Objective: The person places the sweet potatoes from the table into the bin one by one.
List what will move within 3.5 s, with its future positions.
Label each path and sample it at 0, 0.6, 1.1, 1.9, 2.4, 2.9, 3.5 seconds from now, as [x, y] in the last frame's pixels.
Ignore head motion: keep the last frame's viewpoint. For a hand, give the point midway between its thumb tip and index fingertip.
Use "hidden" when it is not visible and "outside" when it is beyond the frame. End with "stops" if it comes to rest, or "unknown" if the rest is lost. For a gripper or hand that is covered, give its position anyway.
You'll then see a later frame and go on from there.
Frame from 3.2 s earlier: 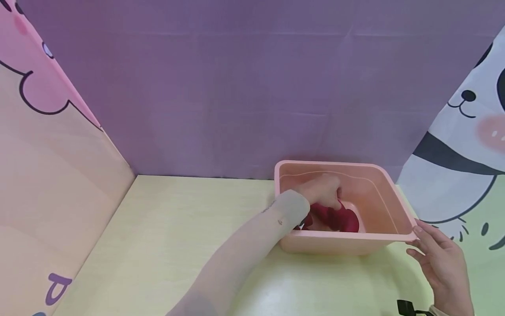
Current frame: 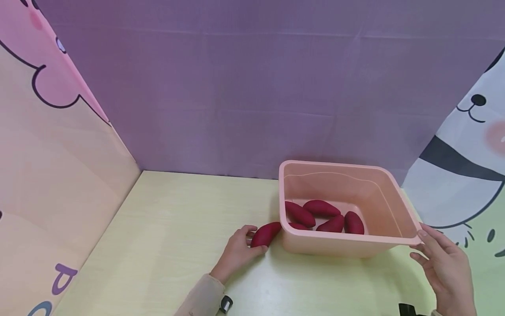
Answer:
dark red sweet potato: [265, 235] [265, 235] [261, 234] [245, 214] [257, 181] [311, 165] [361, 171]
left hand: [256, 236] [255, 235] [250, 233] [230, 214] [243, 181] [294, 165] [341, 168]

